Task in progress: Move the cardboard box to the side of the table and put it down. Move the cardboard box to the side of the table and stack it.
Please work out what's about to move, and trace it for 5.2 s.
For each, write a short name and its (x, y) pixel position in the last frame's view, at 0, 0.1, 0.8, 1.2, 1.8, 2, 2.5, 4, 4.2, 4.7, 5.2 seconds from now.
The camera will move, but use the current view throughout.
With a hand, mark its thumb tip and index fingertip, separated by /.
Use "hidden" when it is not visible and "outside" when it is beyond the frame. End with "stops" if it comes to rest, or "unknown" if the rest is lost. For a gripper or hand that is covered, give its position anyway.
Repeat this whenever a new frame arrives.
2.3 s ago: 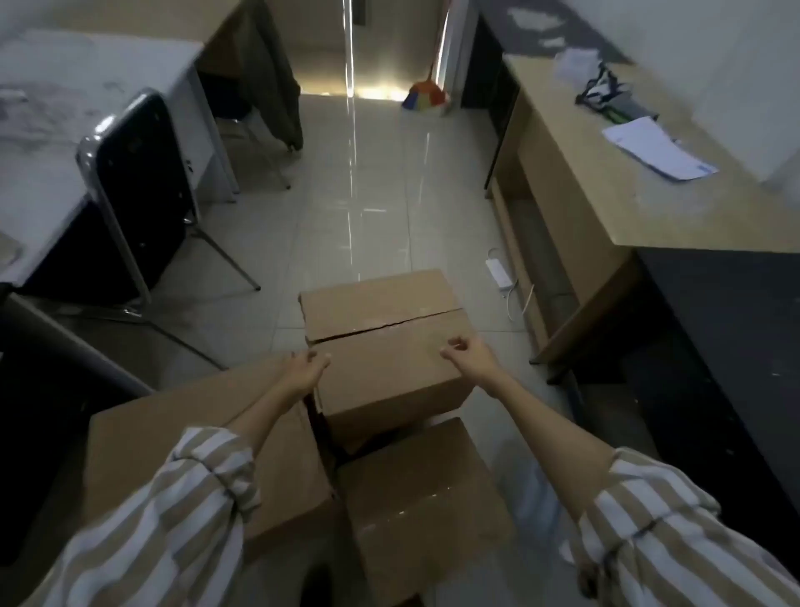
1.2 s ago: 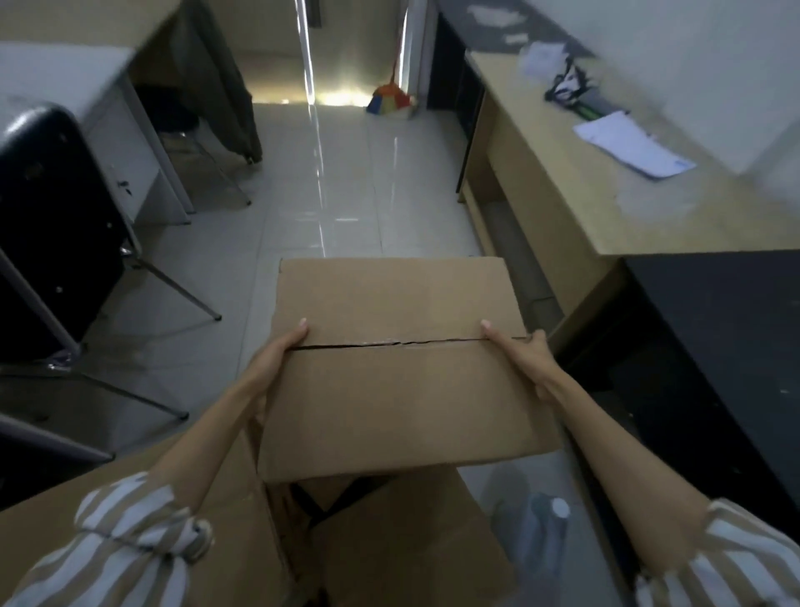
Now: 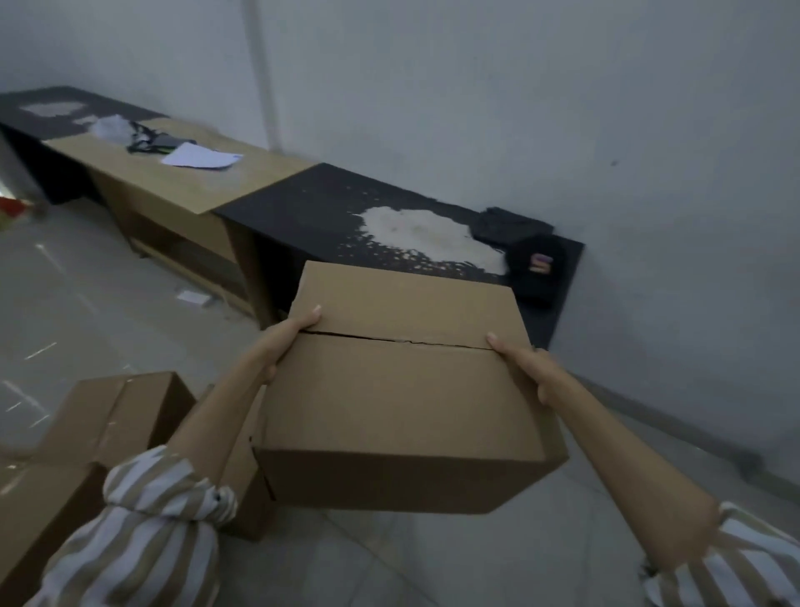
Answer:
cardboard box with dark open seam: (408, 379) (477, 405) (775, 428) (732, 386) (593, 420) (585, 419) (656, 379) stops
large taped cardboard box: (38, 526) (38, 526) (38, 526) (38, 526) (38, 526) (38, 526) (38, 526) (38, 526) (38, 526) outside outside
left hand: (327, 309)/(331, 333) (394, 330)/(392, 351) (700, 345)/(660, 360) (672, 332)/(635, 343) (560, 385)/(541, 387) (551, 386)/(525, 386) (621, 332)/(616, 330) (128, 447)/(112, 451) (5, 508)/outside outside outside
right hand: (484, 332)/(516, 349) (556, 355)/(572, 375) outside outside/(794, 392) (634, 416)/(642, 431) (624, 419)/(642, 433) (657, 337)/(645, 337) (171, 367)/(166, 372) (76, 401)/(75, 405) outside/(23, 438) outside/(15, 483)

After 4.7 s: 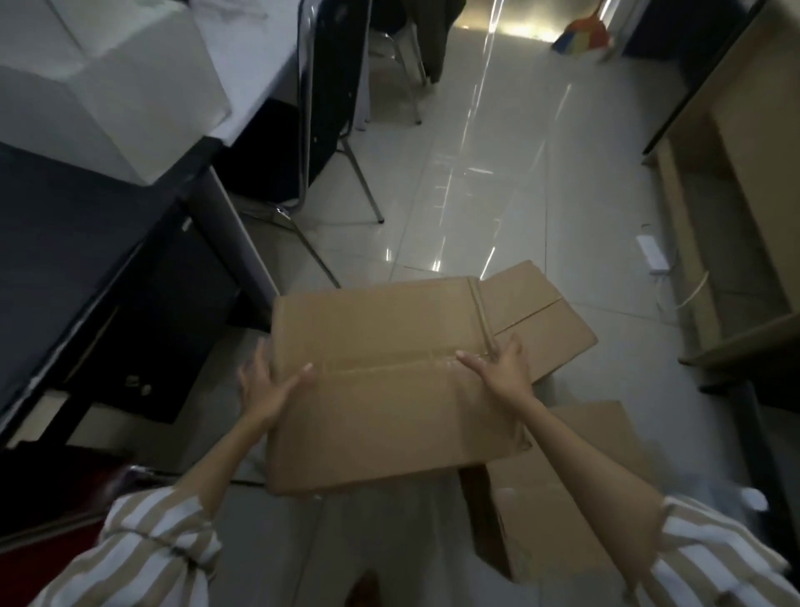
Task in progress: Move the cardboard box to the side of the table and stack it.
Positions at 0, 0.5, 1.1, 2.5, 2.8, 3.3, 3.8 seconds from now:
large taped cardboard box: (385, 379) (392, 382) outside hidden hidden hidden hidden
left hand: (315, 367)/(263, 340) (308, 355)/(304, 357) (507, 571)/(487, 525) unknown
right hand: (456, 354)/(513, 334) (461, 353)/(469, 365) outside unknown

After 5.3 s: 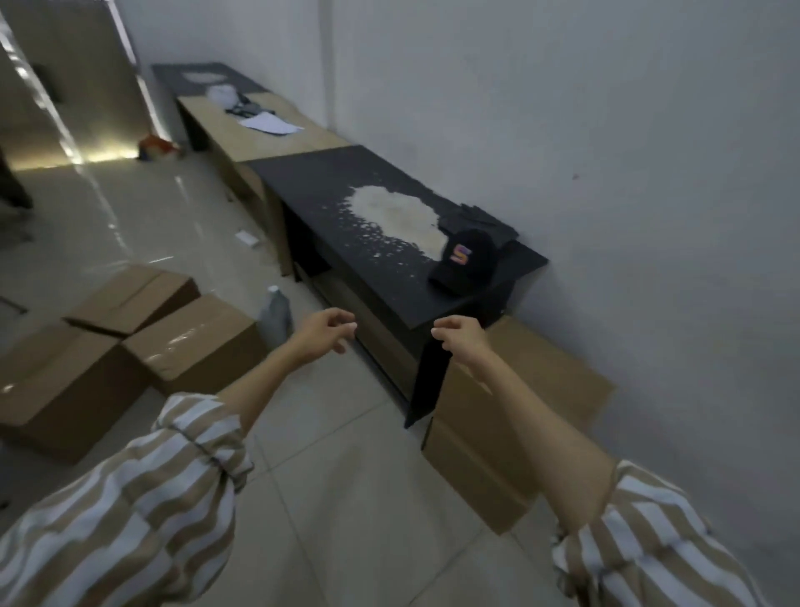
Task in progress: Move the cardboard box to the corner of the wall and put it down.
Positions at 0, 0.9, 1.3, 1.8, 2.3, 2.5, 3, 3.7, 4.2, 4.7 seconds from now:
scuffed cardboard box with black marks: (198, 344) (198, 344) (198, 344) (198, 344) (197, 344) (191, 334) (155, 235) (137, 197) (213, 238) (450, 415)
left hand: (352, 324)/(353, 322) (97, 260)/(103, 264) (80, 246)/(84, 255) (147, 326)/(137, 332) (156, 346)/(159, 357) (149, 336)/(154, 340) (93, 221)/(105, 235) (65, 166)/(79, 186) (153, 179)/(162, 202) (387, 314)/(384, 325)
right hand: (431, 330)/(432, 326) (170, 248)/(177, 251) (156, 232)/(162, 237) (198, 298)/(211, 295) (208, 312)/(228, 316) (205, 303)/(225, 309) (179, 200)/(214, 214) (189, 152)/(233, 178) (299, 192)/(349, 222) (595, 385)/(625, 421)

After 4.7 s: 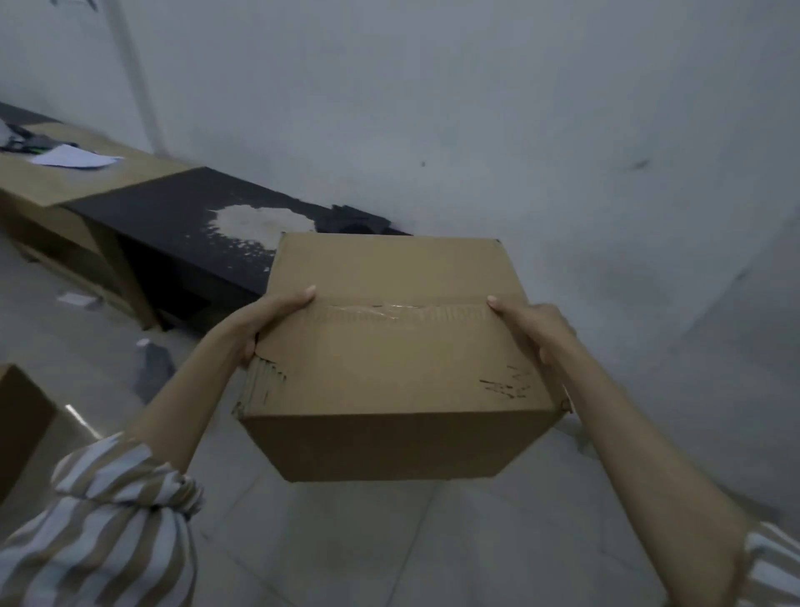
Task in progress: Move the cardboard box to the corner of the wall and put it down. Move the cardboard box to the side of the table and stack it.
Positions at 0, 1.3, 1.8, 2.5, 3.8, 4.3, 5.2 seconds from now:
scuffed cardboard box with black marks: (400, 350) (602, 375) (539, 420) (557, 387) hidden hidden hidden
left hand: (320, 291)/(314, 307) (563, 347)/(533, 355) (505, 400)/(491, 401) (534, 342)/(518, 338) (193, 423)/(174, 425) outside outside
right hand: (487, 292)/(510, 315) (648, 371)/(653, 388) (574, 421)/(578, 434) (567, 348)/(565, 350) (268, 367)/(258, 372) outside outside

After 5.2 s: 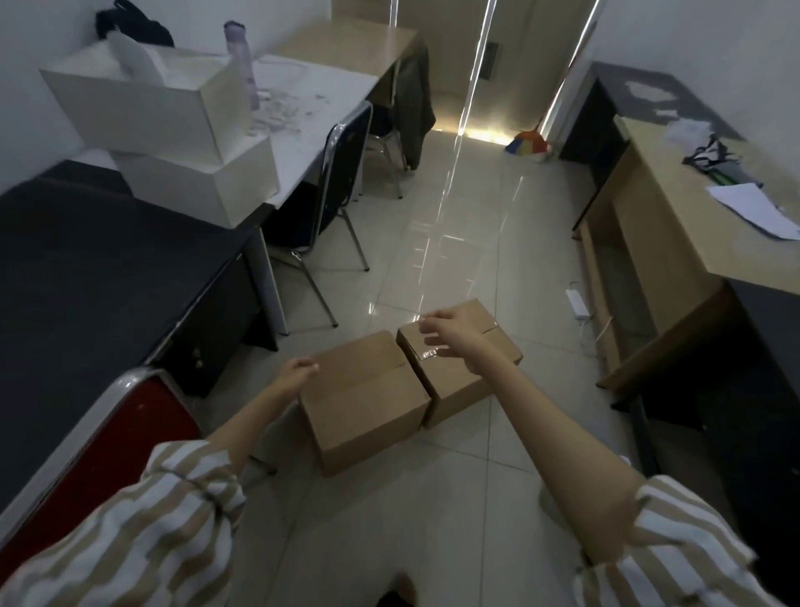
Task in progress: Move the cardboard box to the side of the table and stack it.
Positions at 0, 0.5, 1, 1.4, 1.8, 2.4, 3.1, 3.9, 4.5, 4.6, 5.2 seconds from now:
cardboard box with thin taped seam: (362, 398) (361, 394) (356, 418) (354, 421) (366, 362) (452, 301) outside hidden hidden hidden hidden
left hand: (318, 364)/(314, 362) (312, 381)/(305, 382) (308, 391)/(295, 397) (314, 385)/(309, 394) (317, 323)/(312, 332) (393, 239)/(392, 248) (752, 589)/(667, 511) unknown
right hand: (420, 322)/(417, 324) (399, 361)/(403, 364) (392, 378)/(413, 397) (390, 390)/(403, 393) (412, 328)/(421, 332) (542, 275)/(555, 287) outside unknown

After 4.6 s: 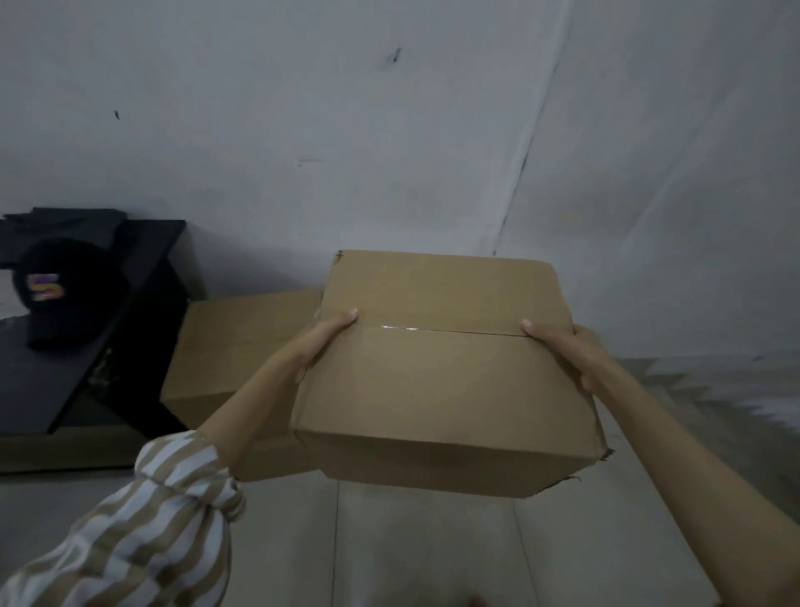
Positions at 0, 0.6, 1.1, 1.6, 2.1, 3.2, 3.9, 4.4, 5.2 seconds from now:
cardboard box with thin taped seam: (448, 369) (437, 333) (403, 337) (404, 345) (404, 345) hidden hidden hidden hidden
left hand: (360, 311)/(354, 310) (388, 313)/(368, 324) (359, 334)/(325, 332) (353, 303)/(338, 301) (278, 306)/(266, 299) unknown
right hand: (523, 323)/(535, 328) (474, 303)/(486, 313) (438, 321)/(451, 318) (399, 285)/(402, 274) (314, 290)/(313, 291) outside unknown

